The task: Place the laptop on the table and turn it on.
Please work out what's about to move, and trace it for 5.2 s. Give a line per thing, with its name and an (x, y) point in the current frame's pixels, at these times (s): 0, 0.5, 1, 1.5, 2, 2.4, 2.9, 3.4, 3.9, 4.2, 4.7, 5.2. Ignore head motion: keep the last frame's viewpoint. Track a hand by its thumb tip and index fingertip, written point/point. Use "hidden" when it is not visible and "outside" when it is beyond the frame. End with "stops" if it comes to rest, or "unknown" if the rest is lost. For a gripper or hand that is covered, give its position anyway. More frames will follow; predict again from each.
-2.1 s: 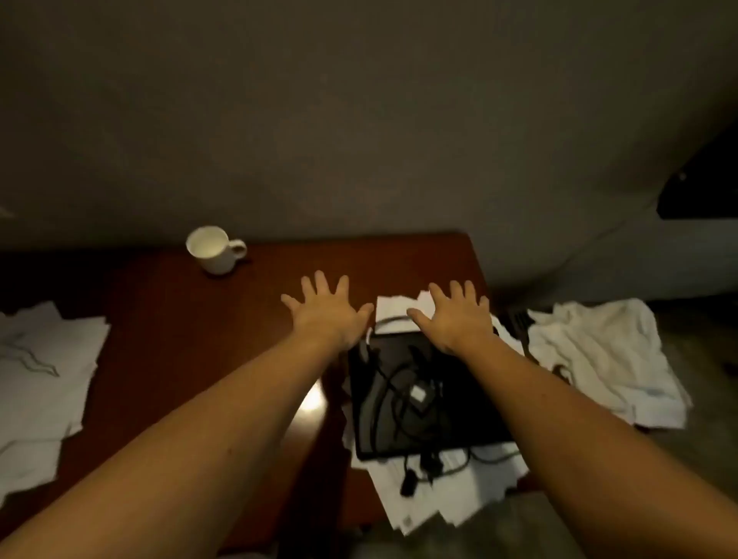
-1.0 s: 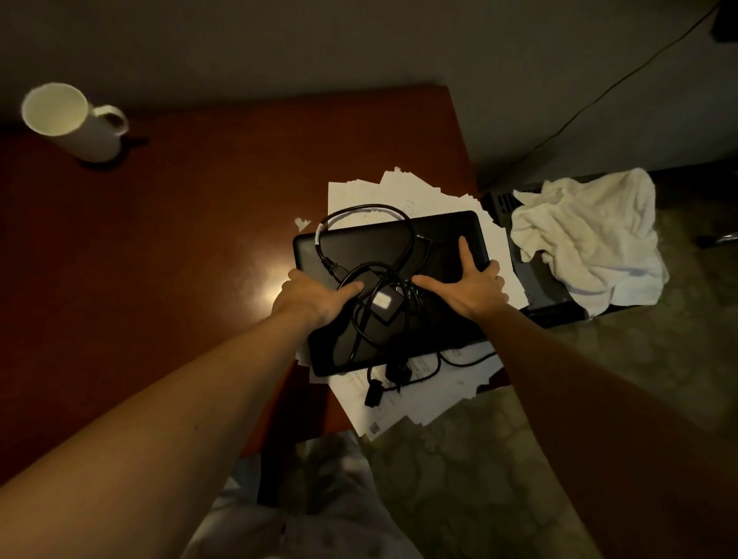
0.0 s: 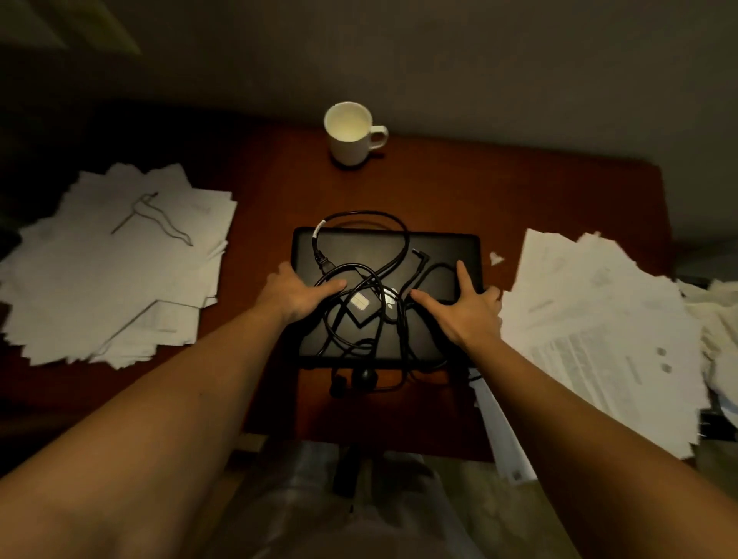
black laptop: (387, 299) (346, 292) stops
black charger with cables: (364, 304) (322, 296) (347, 297) (340, 288) (171, 236) (148, 247) (150, 264) stops
left hand: (348, 279)/(287, 264) (303, 272)/(251, 258) (353, 297)/(305, 267) (335, 290)/(299, 253) (165, 253)/(121, 210) (133, 247)/(94, 220) (143, 232)/(99, 209) (296, 263)/(270, 222) (319, 289)/(301, 247) (320, 302)/(300, 255) (305, 372)/(310, 304) (315, 364)/(315, 297)
right hand: (412, 290)/(461, 260) (371, 283)/(416, 256) (414, 308)/(435, 287) (416, 260)/(412, 266) (242, 187)/(227, 184) (161, 208)/(194, 183) (156, 183)/(201, 160) (350, 259)/(370, 227) (374, 305)/(392, 265) (367, 313)/(390, 270) (385, 328)/(411, 301) (366, 347)/(402, 300)

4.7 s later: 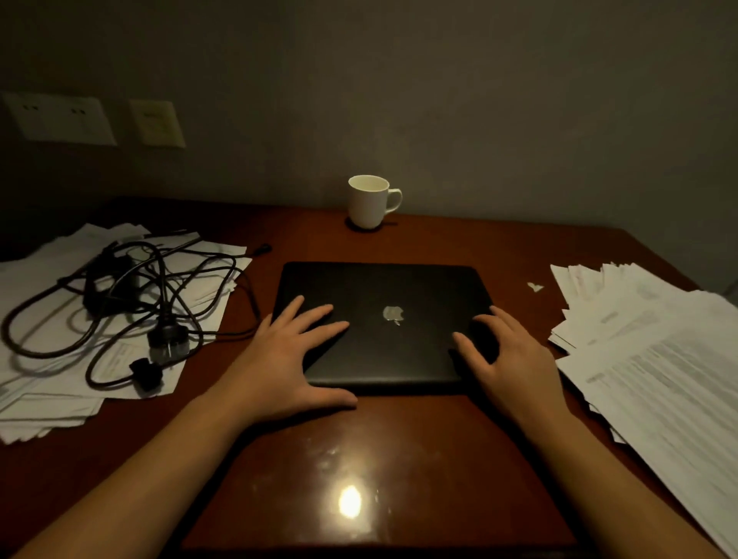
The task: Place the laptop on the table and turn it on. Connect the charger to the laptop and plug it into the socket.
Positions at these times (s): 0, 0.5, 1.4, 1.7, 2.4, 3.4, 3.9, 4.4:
black laptop: (390, 322) (390, 322) (397, 318) (404, 315) (390, 294) (387, 268) stops
left hand: (356, 401)/(351, 316) (370, 389)/(356, 309) (390, 341)/(376, 318) (399, 250)/(373, 248) (392, 243)/(404, 174) (396, 157)/(396, 117) (375, 218)/(375, 173) (192, 321)/(187, 284)
right hand: (455, 335)/(470, 315) (436, 363)/(461, 309) (453, 378)/(445, 309) (458, 370)/(426, 314) (423, 317)/(421, 284) (411, 314)/(412, 278) (410, 311)/(410, 279) (262, 321)/(260, 296)

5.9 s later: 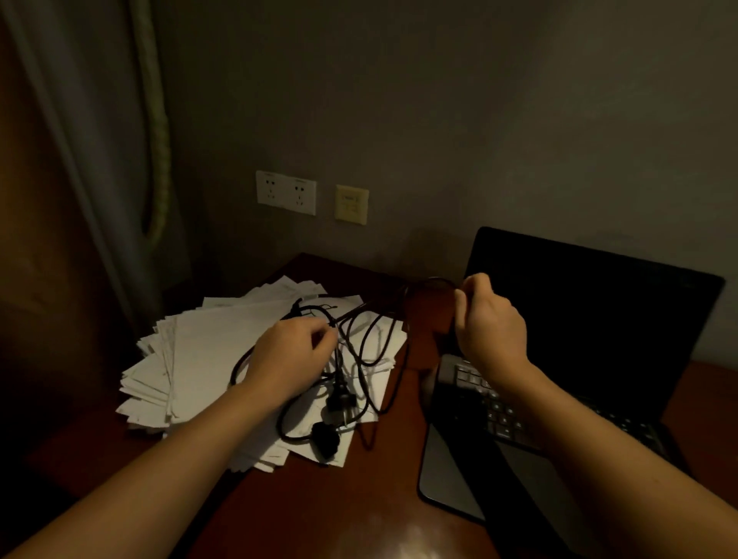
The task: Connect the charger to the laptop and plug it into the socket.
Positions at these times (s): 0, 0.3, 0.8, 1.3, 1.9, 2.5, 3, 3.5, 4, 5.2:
black charger with cables: (337, 360) (345, 372) (347, 363) (336, 365) (323, 363) (346, 378) (340, 378) (344, 383) (345, 368) (338, 372)
left hand: (334, 326)/(330, 346) (390, 319)/(387, 336) (377, 314)/(370, 324) (395, 357)/(397, 354) (416, 342)/(412, 299) (445, 328)/(443, 340) (358, 356)/(357, 360) (378, 359)/(374, 374) (370, 298)/(369, 308) (355, 373)/(358, 390)
right hand: (460, 288)/(467, 290) (477, 276)/(480, 274) (481, 268)/(508, 261) (448, 304)/(470, 266) (456, 290)/(466, 259) (450, 324)/(453, 273) (496, 288)/(493, 276) (487, 295)/(487, 278) (486, 313)/(461, 306) (427, 342)/(438, 291)

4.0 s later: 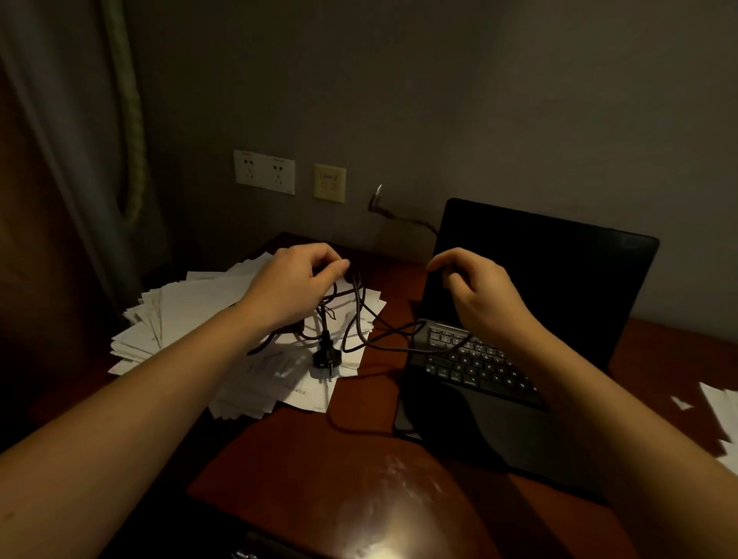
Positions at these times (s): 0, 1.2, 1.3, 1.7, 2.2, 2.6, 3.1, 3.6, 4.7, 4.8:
black charger with cables: (325, 323) (319, 327) (318, 329) (316, 331) (310, 327) (308, 328) (306, 319) (313, 315) stops
left hand: (346, 258)/(347, 269) (335, 326)/(338, 343) (331, 318)/(343, 330) (313, 317)/(314, 330) (348, 270)/(363, 256) (307, 304)/(286, 338) (326, 234)/(336, 242) (390, 241)/(397, 241) (379, 216)/(390, 221) (389, 221)/(404, 222)
right hand: (451, 270)/(429, 265) (400, 298)/(410, 254) (407, 298)/(421, 255) (414, 290)/(414, 259) (388, 327)/(391, 316) (367, 341)/(376, 337) (360, 335)/(355, 326) (399, 229)/(397, 236) (383, 262)/(381, 239) (380, 264)/(379, 258)

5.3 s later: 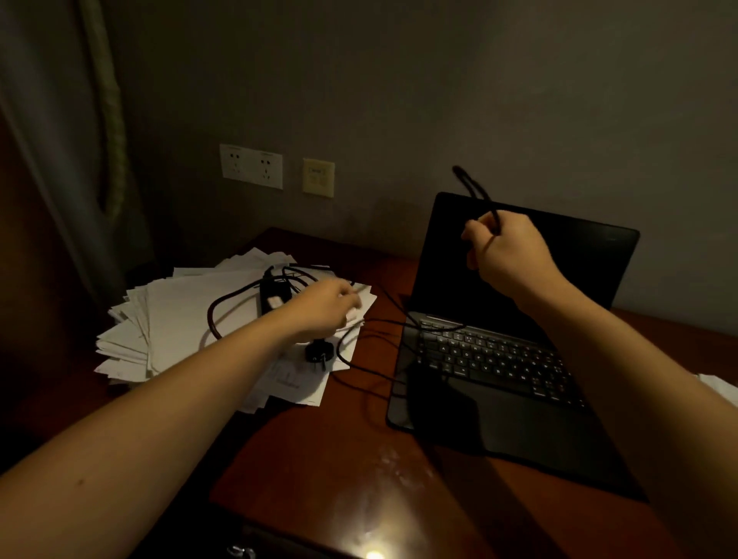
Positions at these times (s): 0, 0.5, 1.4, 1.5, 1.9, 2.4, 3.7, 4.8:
black charger with cables: (314, 320) (321, 299) (431, 165) (440, 166) (437, 185) (358, 291) (399, 290) (371, 296)
left hand: (356, 294)/(357, 304) (335, 245)/(338, 240) (433, 125)/(433, 152) (440, 135)/(432, 162) (418, 182)/(406, 220) (477, 169)/(465, 175) (663, 346)/(659, 352) (626, 365)/(604, 361)
right hand: (469, 216)/(463, 239) (544, 169)/(543, 163) (659, 134)/(697, 116) (683, 148)/(722, 133) (705, 220)/(719, 208) (688, 302)/(683, 262) (634, 378)/(623, 337) (632, 361)/(614, 351)

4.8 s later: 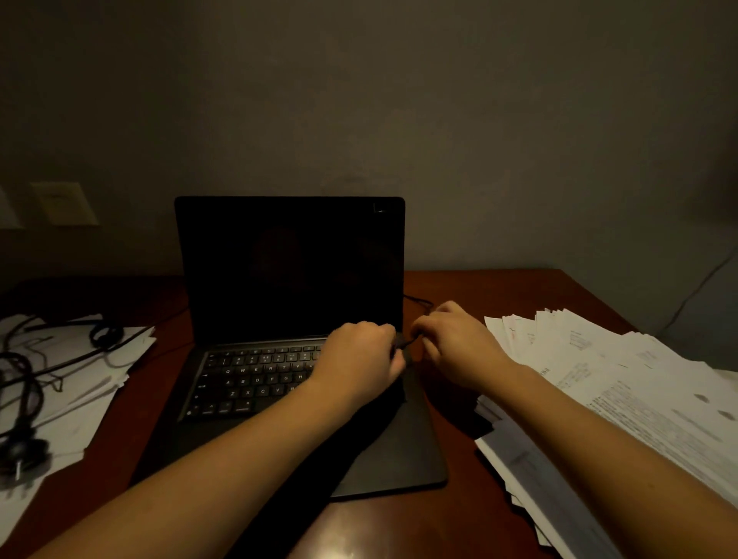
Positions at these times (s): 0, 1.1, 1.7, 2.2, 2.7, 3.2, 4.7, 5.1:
black charger with cables: (52, 363) (88, 354) (121, 340) (144, 337) (414, 330) (418, 326) (413, 340) (414, 341)
left hand: (405, 342)/(388, 342) (417, 349)/(417, 365) (411, 365)/(407, 337) (419, 374)/(406, 338) (419, 378)/(407, 338) (419, 378)/(417, 350) (408, 379)/(409, 351) (411, 379)/(411, 348)
right hand: (419, 332)/(408, 325) (433, 371)/(421, 349) (435, 363)/(416, 348) (430, 355)/(415, 341) (433, 363)/(413, 349) (438, 356)/(421, 345) (425, 363)/(411, 347) (428, 364)/(418, 348)

